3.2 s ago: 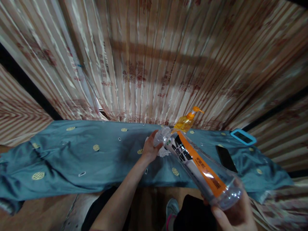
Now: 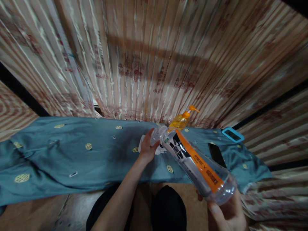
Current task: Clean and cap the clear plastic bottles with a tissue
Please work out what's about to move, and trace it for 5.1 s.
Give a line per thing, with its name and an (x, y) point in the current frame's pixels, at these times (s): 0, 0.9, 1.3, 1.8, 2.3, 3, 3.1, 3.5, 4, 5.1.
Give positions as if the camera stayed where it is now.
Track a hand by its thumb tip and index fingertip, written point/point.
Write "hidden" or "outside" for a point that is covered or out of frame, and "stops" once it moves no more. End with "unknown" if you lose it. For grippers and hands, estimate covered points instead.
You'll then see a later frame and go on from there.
large clear bottle with orange label: (197, 164) (197, 164) (197, 165) (198, 164) (198, 163) (198, 163) (199, 163) (199, 163) (201, 160) (202, 155)
right hand: (207, 194)/(226, 176) (208, 195)/(227, 176) (207, 194)/(228, 177) (207, 195)/(229, 176) (207, 193)/(231, 174) (208, 194)/(232, 174) (208, 193)/(232, 173) (210, 191)/(234, 171) (214, 187)/(235, 167) (218, 181)/(233, 160)

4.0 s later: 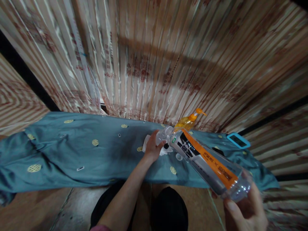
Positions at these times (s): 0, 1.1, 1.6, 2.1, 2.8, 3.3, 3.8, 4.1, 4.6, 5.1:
large clear bottle with orange label: (208, 163) (209, 158) (207, 155) (208, 156) (205, 158) (197, 157) (189, 156) (171, 150) (127, 156) (127, 161)
small clear bottle with pink label: (161, 137) (161, 137) (161, 137) (161, 137) (160, 137) (161, 135) (162, 137) (159, 146) stops
left hand: (164, 141)/(160, 131) (164, 143)/(160, 131) (163, 142)/(160, 131) (163, 142)/(160, 131) (163, 142)/(160, 131) (163, 140)/(157, 129) (163, 140)/(154, 127) (146, 148)/(144, 135) (141, 169)/(133, 161) (137, 172)/(126, 163)
right hand: (222, 190)/(243, 172) (225, 185)/(241, 166) (225, 182)/(241, 162) (226, 180)/(241, 159) (223, 185)/(230, 166) (220, 182)/(209, 174) (207, 174)/(190, 166) (191, 165)/(173, 162) (149, 160)/(133, 167) (140, 180)/(137, 181)

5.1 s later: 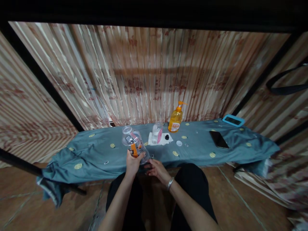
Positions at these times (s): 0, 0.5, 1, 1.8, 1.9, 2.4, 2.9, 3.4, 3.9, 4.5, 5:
large clear bottle with orange label: (135, 145) (134, 132) stops
black bottle cap: (167, 137) (167, 137) (166, 138) (162, 119) (161, 119) (160, 121) stops
left hand: (144, 152)/(136, 150) (140, 141)/(132, 138) (139, 141)/(131, 134) (162, 138)/(153, 128) (161, 136)/(155, 128) (161, 133)/(157, 128) stops
right hand: (148, 159)/(147, 162) (168, 149)/(170, 147) (165, 140)/(163, 137) (162, 122)/(159, 118) (162, 122)/(157, 119) (162, 123)/(158, 123) (162, 123)/(160, 125) (159, 123)/(161, 122) (161, 123)/(159, 124) (160, 124)/(157, 121) (158, 124)/(161, 122)

